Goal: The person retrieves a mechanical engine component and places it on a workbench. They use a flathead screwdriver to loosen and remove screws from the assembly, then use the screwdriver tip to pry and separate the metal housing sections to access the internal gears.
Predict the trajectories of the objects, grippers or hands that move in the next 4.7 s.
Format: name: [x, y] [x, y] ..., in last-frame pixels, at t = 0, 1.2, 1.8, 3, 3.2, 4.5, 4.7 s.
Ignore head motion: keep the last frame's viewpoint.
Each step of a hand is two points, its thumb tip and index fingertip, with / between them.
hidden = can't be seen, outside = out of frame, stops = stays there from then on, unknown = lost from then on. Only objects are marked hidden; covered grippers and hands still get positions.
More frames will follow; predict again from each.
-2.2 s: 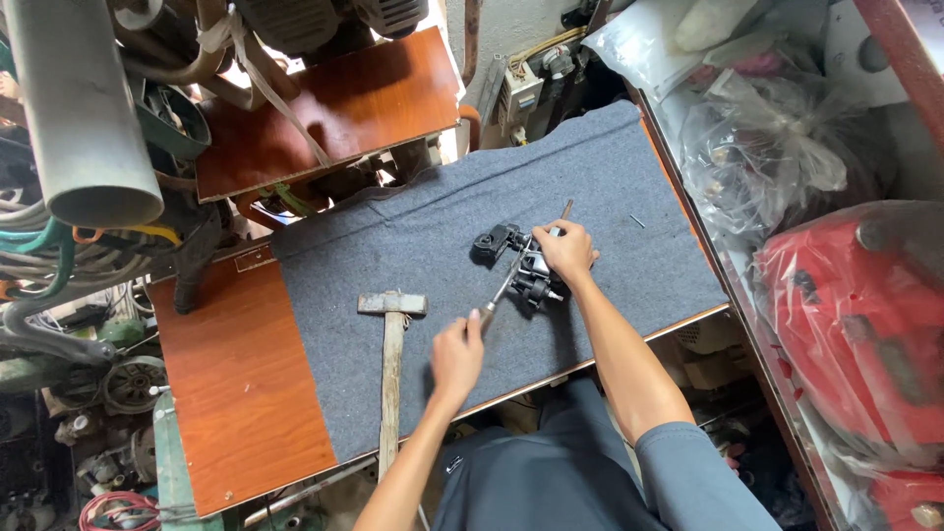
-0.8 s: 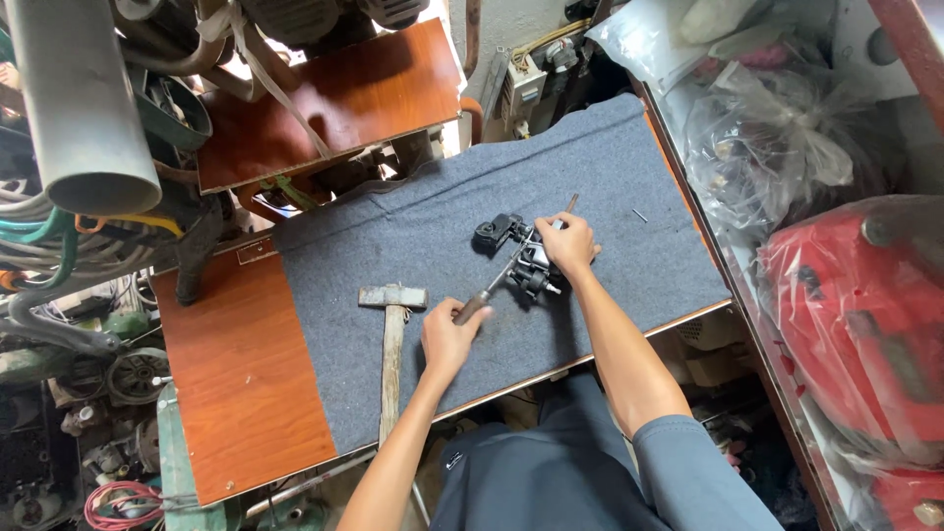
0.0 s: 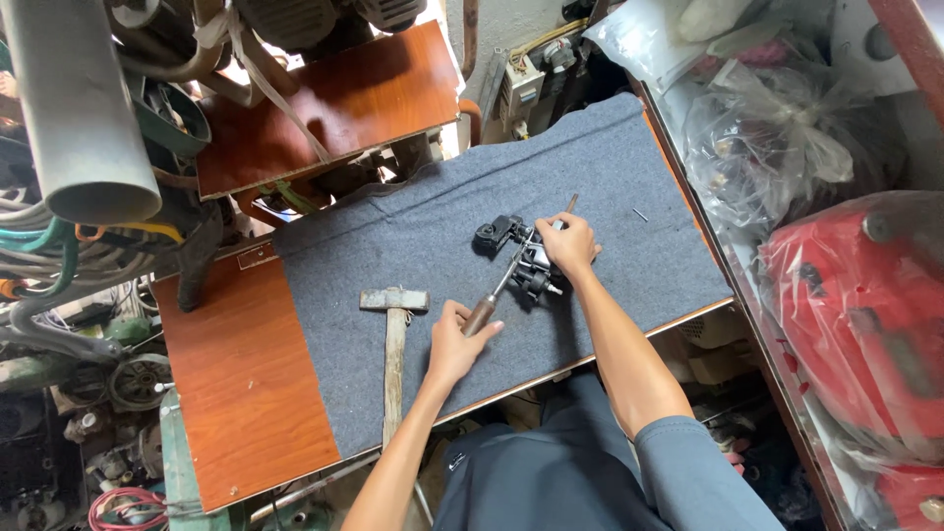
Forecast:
wooden-handled flathead screwdriver: [496, 292] [499, 295] [494, 296] [491, 266] stops
black and silver engine component: [525, 258] [526, 259] [523, 258] [525, 259] [526, 260] [522, 258] [495, 242]
long thin metal screw: hidden hidden hidden hidden hidden [497, 258] [521, 252]
left hand: [492, 316]/[474, 321] [482, 306]/[489, 327] [496, 325]/[478, 322] [520, 248]/[510, 248] [520, 248]/[514, 252] [507, 265]/[502, 269] [571, 232]/[564, 230]

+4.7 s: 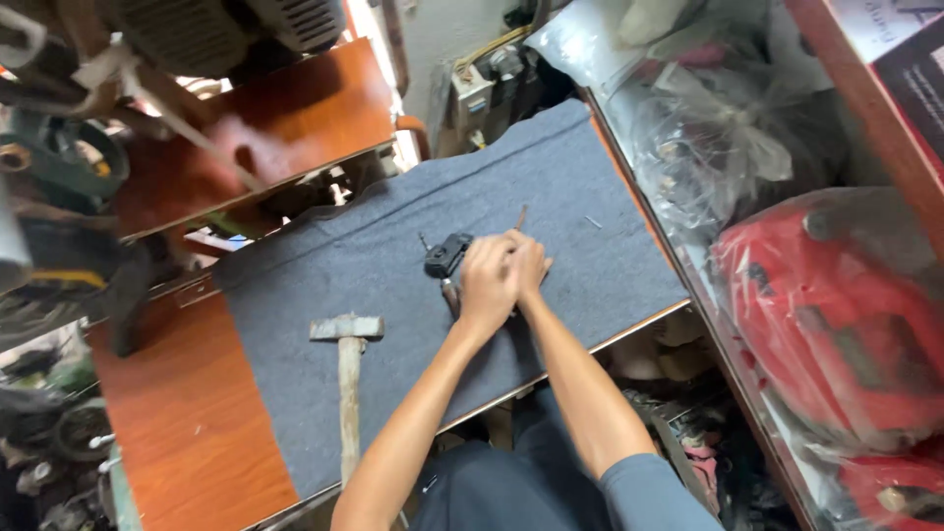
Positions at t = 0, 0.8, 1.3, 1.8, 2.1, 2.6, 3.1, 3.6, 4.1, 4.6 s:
wooden-handled flathead screwdriver: [445, 285] [445, 285] [445, 285] [445, 285] [445, 285] [445, 285] [445, 285] [445, 285] [392, 310] [400, 323]
black and silver engine component: [457, 258] [491, 282] [471, 268] [473, 271] [481, 267] [463, 264] [457, 251] [451, 254] [456, 248] [457, 258]
long thin metal screw: [477, 272] [569, 240] stops
left hand: [521, 253]/[515, 252] [499, 221]/[495, 218] [474, 286]/[469, 303] [463, 291]/[451, 292] [470, 293]/[450, 289] [453, 306]/[458, 293] [416, 319]/[403, 314] [474, 294]/[431, 282] [410, 319]/[393, 317] [410, 331]/[404, 308]
right hand: [506, 244]/[501, 242] [490, 238]/[500, 236] [485, 234]/[493, 237] [501, 236]/[490, 242] [515, 242]/[500, 245] [576, 214]/[548, 227] [446, 261]/[471, 211] [438, 264]/[465, 210] [443, 259]/[470, 206] [446, 271]/[474, 211]

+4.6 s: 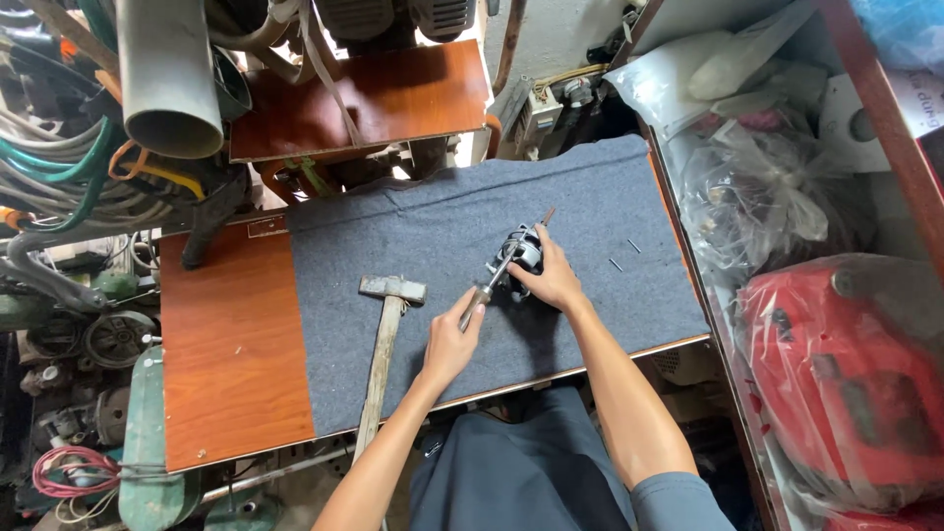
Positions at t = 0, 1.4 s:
left hand: [479, 306]/[473, 288] [478, 312]/[459, 317]

